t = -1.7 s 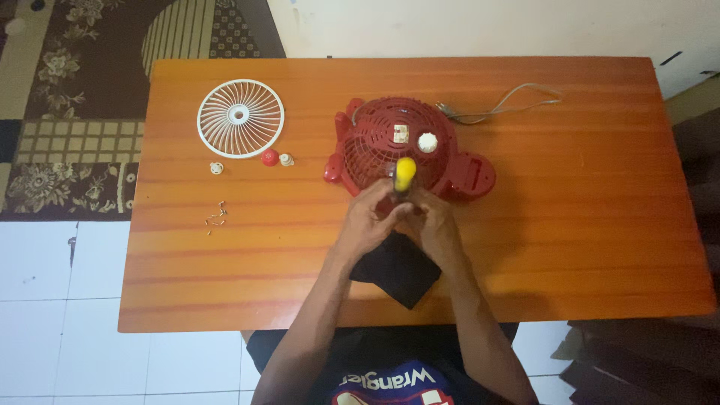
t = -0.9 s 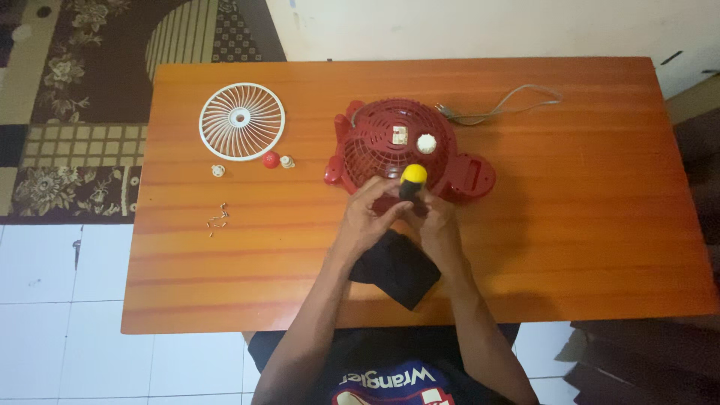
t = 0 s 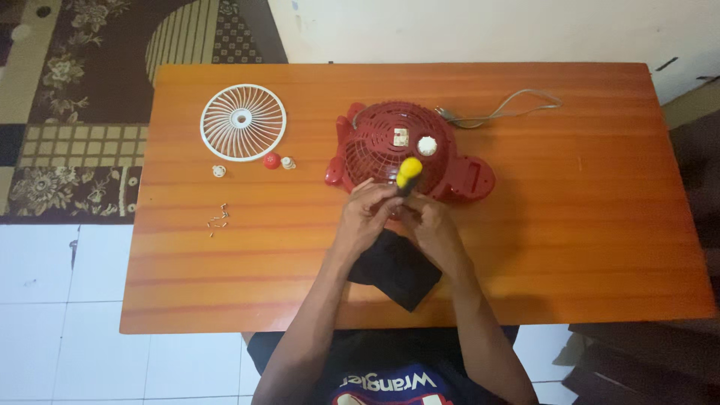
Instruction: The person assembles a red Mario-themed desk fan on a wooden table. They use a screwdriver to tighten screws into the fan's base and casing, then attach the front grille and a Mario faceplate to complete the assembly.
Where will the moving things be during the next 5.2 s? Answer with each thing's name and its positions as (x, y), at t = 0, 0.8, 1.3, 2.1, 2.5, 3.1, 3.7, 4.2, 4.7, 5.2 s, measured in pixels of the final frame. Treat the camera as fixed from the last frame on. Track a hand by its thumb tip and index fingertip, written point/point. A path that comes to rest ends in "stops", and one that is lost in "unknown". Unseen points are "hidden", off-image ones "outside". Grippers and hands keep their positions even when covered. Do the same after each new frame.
right hand: (395, 209)/(392, 200) (400, 207)/(402, 198) (400, 207)/(398, 199) (399, 204)/(401, 198) (398, 204)/(400, 198) (394, 208)/(403, 200) stops

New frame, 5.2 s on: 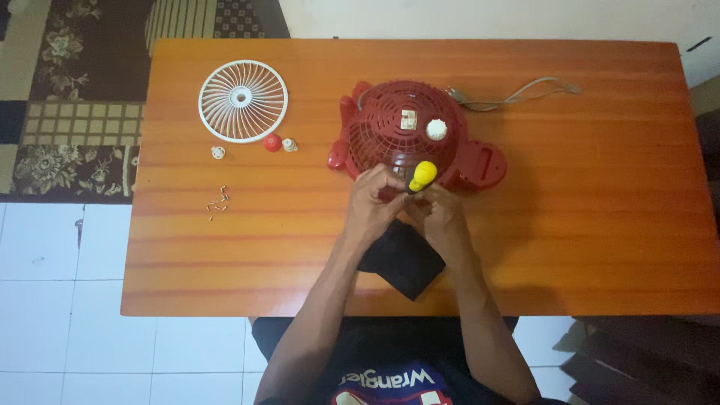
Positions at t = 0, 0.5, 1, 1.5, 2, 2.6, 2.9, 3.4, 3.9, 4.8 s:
yellow and black screwdriver: (420, 180) (427, 174) (445, 165) (441, 175) (300, 203) (322, 221) (378, 226) (385, 230) (273, 215) (255, 224)
left hand: (409, 198)/(401, 189) (409, 190)/(411, 179) (399, 186)/(405, 175) (382, 211)/(385, 200) (254, 221)/(254, 216) (248, 207)/(242, 198) (330, 200)/(326, 187) (361, 221)/(354, 195) (277, 211)/(264, 198) (331, 186)/(307, 155)
right hand: (403, 201)/(409, 197) (409, 199)/(407, 188) (416, 192)/(414, 183) (407, 193)/(404, 185) (329, 236)/(321, 230) (353, 250)/(352, 242) (408, 250)/(410, 244) (411, 250)/(408, 247) (288, 255)/(288, 242) (443, 207)/(446, 201)

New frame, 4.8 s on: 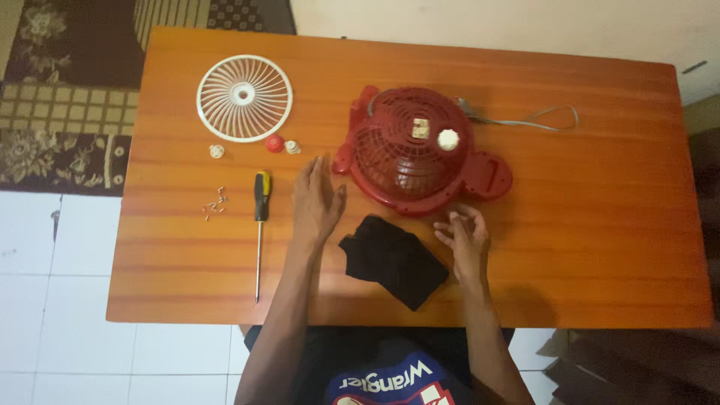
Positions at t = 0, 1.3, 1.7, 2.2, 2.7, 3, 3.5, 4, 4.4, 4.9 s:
red fan body with blades and cord: (413, 149) (440, 152) (421, 162) (421, 173) (419, 170) stops
Mario faceplate: hidden (425, 212) (413, 162) (419, 173) (416, 169) (413, 165) (421, 162) (428, 169) (464, 183) (542, 211)
left hand: (342, 188)/(320, 155) (386, 208)/(378, 179) (357, 192)/(352, 197) (363, 207)/(367, 214) (374, 162)/(344, 138) (364, 155)/(342, 136) (370, 146)/(344, 139) (375, 154)/(347, 147) (416, 178)/(388, 162) (492, 234)/(465, 190)
right hand: (453, 213)/(455, 207) (515, 175)/(499, 173) (474, 184)/(486, 177) (474, 174)/(484, 162) (467, 165)/(487, 161) (465, 163)/(487, 161) (477, 156)/(496, 152) (489, 162)/(507, 156) (521, 174)/(534, 167) (595, 194)/(606, 187)

